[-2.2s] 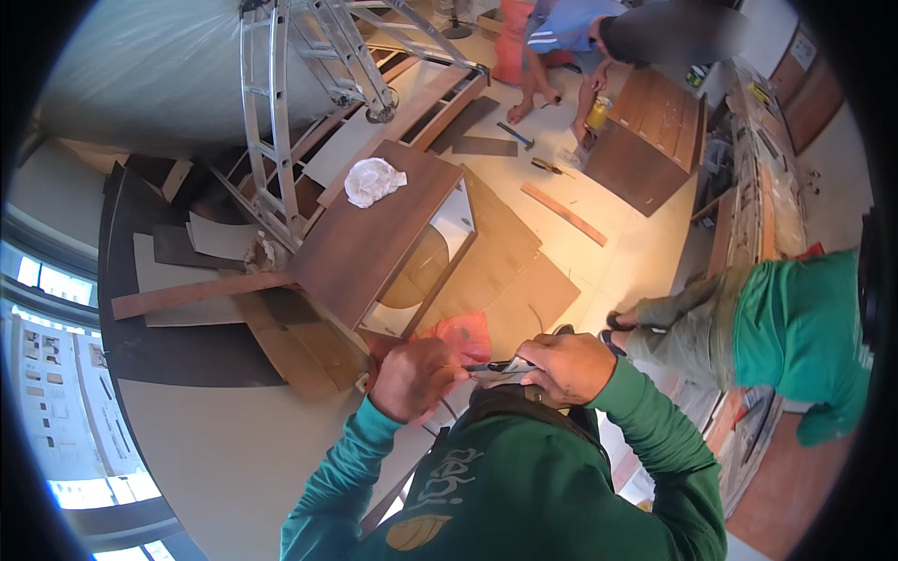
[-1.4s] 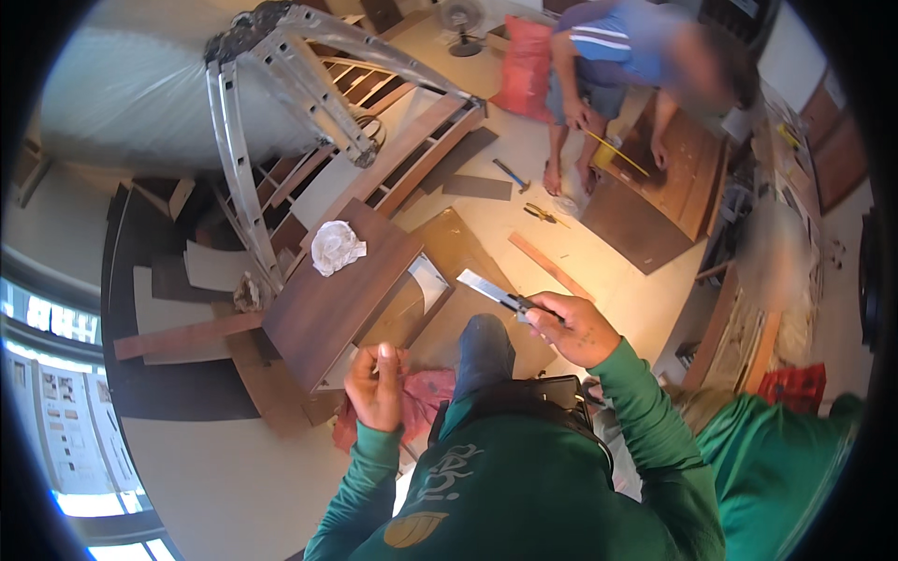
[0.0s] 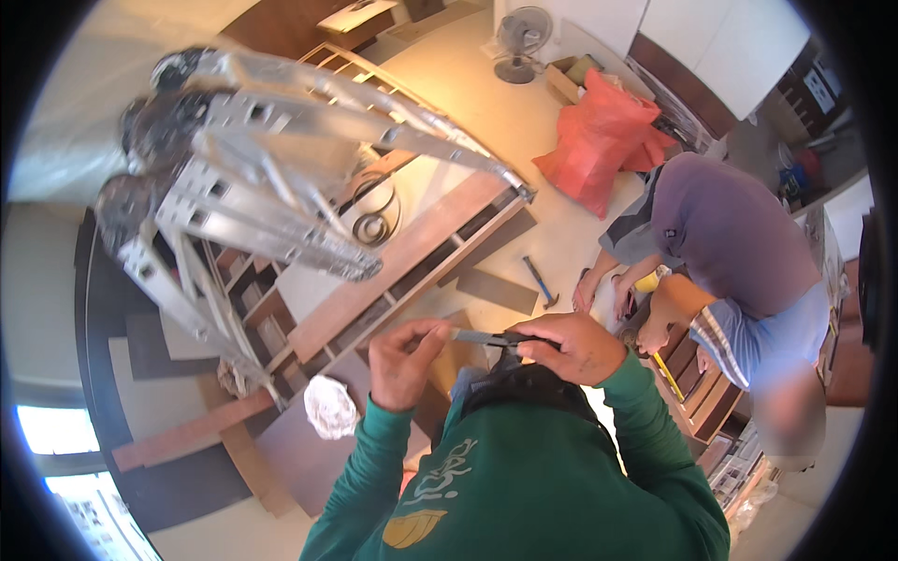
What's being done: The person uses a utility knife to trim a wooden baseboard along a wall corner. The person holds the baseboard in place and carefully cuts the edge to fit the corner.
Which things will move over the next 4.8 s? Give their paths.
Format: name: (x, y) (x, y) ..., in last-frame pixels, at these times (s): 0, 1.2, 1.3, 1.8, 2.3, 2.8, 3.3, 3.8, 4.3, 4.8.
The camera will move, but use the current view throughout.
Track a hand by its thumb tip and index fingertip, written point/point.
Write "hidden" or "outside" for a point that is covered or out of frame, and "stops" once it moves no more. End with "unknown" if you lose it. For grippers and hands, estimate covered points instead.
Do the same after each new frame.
black and gray utility knife: (511, 339) (515, 90) (522, 82) (573, 29) (589, 15) outside outside outside outside outside
left hand: (440, 332)/(443, 327) (486, 86)/(485, 95) (496, 77)/(495, 87) (556, 25)/(554, 26) (575, 12)/(575, 14) outside/(555, 1) outside outside outside outside
right hand: (524, 350)/(516, 333) (504, 86)/(512, 105) (511, 80)/(517, 95) (571, 28)/(577, 36) (591, 14)/(595, 19) outside outside outside outside outside

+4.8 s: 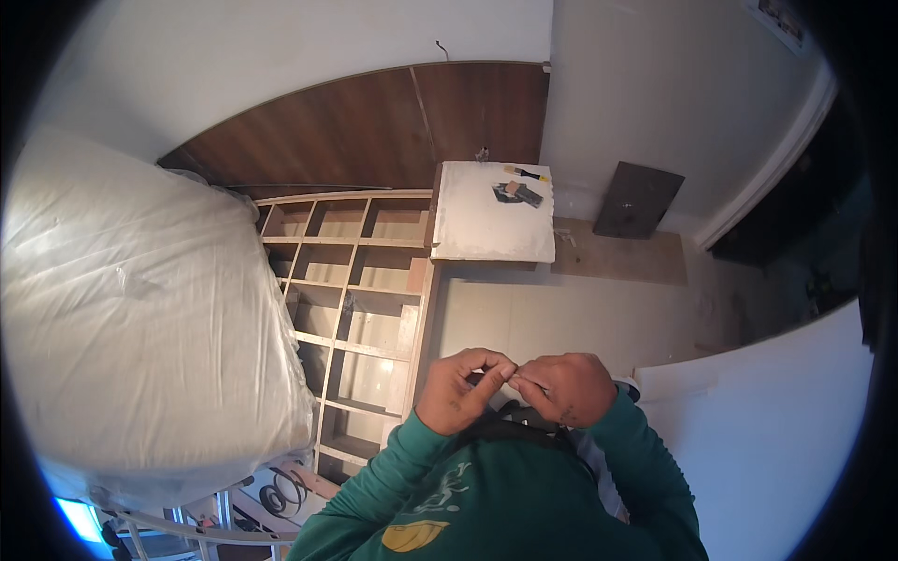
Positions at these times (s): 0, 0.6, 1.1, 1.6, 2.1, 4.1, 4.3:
black and gray utility knife: (530, 379) (546, 210) (527, 168) (573, 166) (570, 177) (453, 238) (440, 240)
left hand: (509, 373)/(512, 367) (522, 194)/(522, 197) (486, 167)/(488, 172) (528, 158)/(528, 168) (522, 174)/(522, 184) (424, 327)/(436, 330) (430, 334)/(437, 332)
right hand: (523, 385)/(530, 385) (544, 220)/(547, 219) (535, 172)/(540, 176) (581, 164)/(580, 171) (577, 173)/(582, 186) (461, 219)/(435, 195) (448, 205)/(434, 194)

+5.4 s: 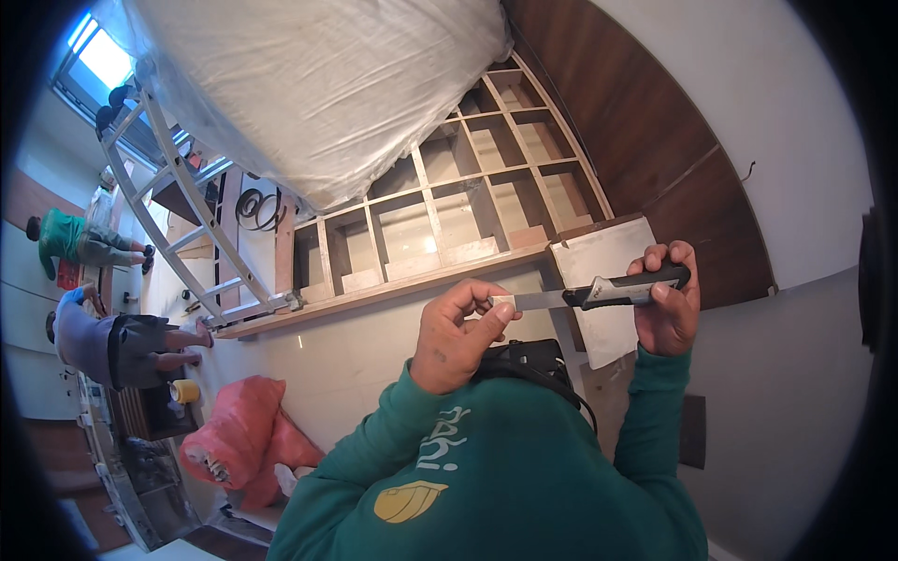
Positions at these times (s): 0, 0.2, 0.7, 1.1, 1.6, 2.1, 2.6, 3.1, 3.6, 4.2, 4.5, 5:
black and gray utility knife: (606, 292) (593, 293) (576, 283) (580, 286) (574, 293) (536, 293) (466, 300) (480, 276) (529, 179) (496, 164) (504, 162) (451, 153)
left hand: (508, 309)/(508, 301) (495, 303)/(497, 300) (484, 312)/(489, 298) (479, 305)/(491, 298) (471, 296)/(482, 304) (440, 288)/(447, 300) (389, 278)/(401, 294) (398, 255)/(400, 281) (388, 175)/(385, 178) (393, 215)/(390, 217) (369, 255)/(372, 260) (332, 325)/(323, 323)
right hand: (660, 289)/(673, 253) (648, 296)/(663, 259) (631, 280)/(640, 242) (632, 282)/(642, 245) (620, 296)/(637, 263) (583, 293)/(594, 270) (497, 323)/(492, 295) (503, 293)/(492, 274) (554, 195)/(538, 186) (511, 183)/(516, 181) (507, 168)/(505, 161) (463, 143)/(457, 170)

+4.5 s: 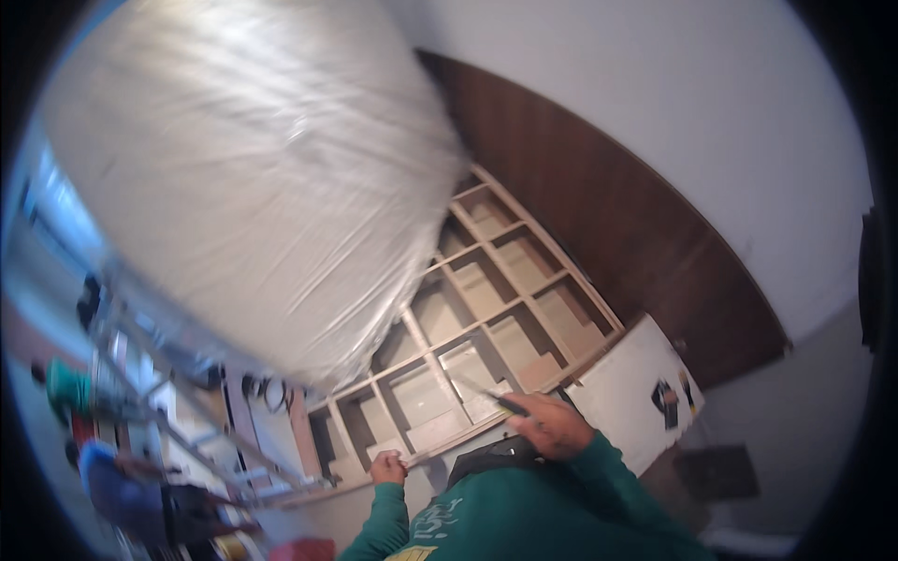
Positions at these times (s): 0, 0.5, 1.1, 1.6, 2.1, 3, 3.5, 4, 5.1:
black and gray utility knife: (511, 405) (457, 415) (402, 464) (431, 458) (439, 455) (428, 468) (440, 455) (435, 462) (458, 469)
left hand: (395, 454)/(398, 457) (377, 516)/(367, 514) (327, 459)/(339, 447) (356, 458)/(363, 442) (346, 469)/(351, 447) (354, 462)/(371, 452) (368, 453)/(384, 447) (358, 452)/(373, 449) (391, 476)/(393, 475)
right hand: (516, 417)/(512, 398) (467, 411)/(466, 426) (420, 458)/(424, 456) (446, 444)/(448, 451) (447, 452)/(451, 458) (443, 469)/(449, 460) (458, 459)/(461, 451) (444, 458)/(458, 451) (464, 453)/(488, 451)

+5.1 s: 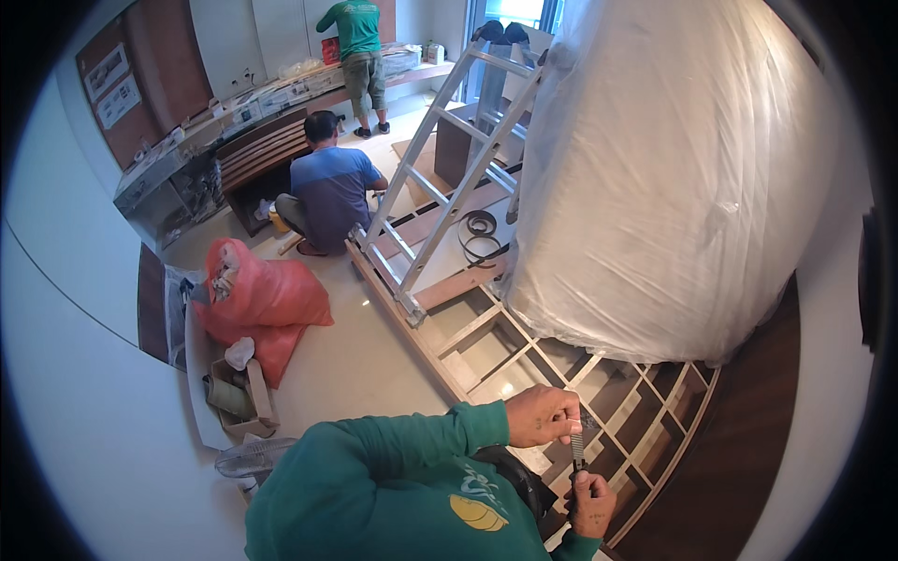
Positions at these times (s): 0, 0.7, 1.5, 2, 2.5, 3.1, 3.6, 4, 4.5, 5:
black and gray utility knife: (578, 474) (576, 481) (638, 456) (636, 462) (629, 445) (631, 465) (603, 488) (602, 513) (619, 511) (613, 519)
left hand: (579, 427)/(568, 425) (553, 441)/(537, 432) (544, 417)/(553, 414) (568, 425)/(563, 420) (559, 391)/(553, 397) (561, 378)/(566, 380) (600, 432)/(599, 428) (599, 469)/(591, 467) (505, 335)/(492, 350) (408, 425)/(389, 422)
right hand: (582, 471)/(574, 487) (581, 483)/(583, 487) (645, 460)/(643, 465) (640, 464)/(639, 470) (635, 451)/(634, 460) (625, 466)/(627, 474) (602, 493)/(603, 499) (602, 514)/(603, 521) (614, 516)/(605, 529) (533, 554)/outside

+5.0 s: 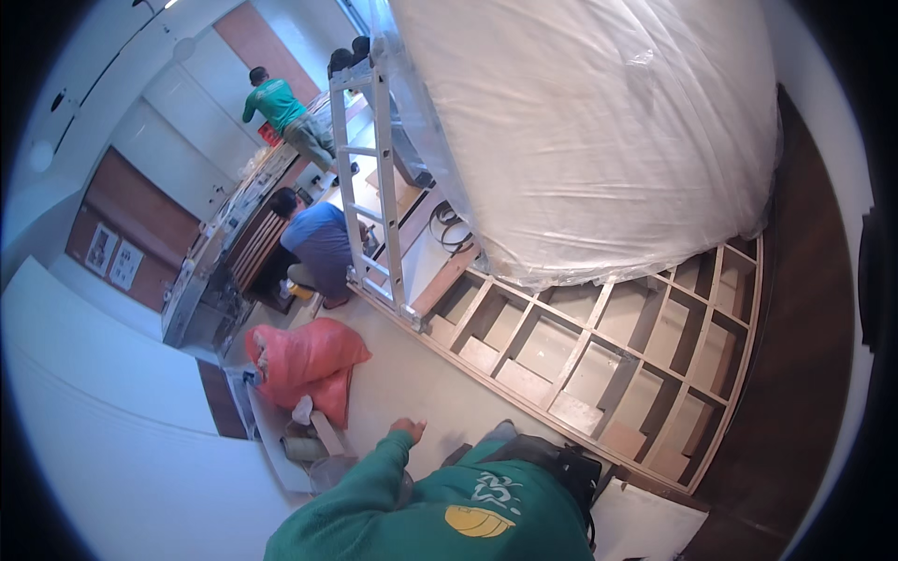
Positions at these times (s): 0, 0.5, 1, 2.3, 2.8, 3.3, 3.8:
black and gray utility knife: (654, 468) (663, 472) (680, 438) (710, 476) (802, 361) (849, 283) hidden
left hand: (425, 421)/(412, 424) (439, 422)/(431, 430) (498, 376)/(505, 393) (569, 188)/(567, 191) (693, 224)/(693, 222) (703, 238)/(694, 237) (751, 205)/(747, 196)
right hand: (591, 520)/(587, 542) (664, 477)/(649, 489) (679, 442)/(669, 458) (714, 471)/(687, 498) (807, 362)/(799, 386) (856, 283)/(852, 302) unknown

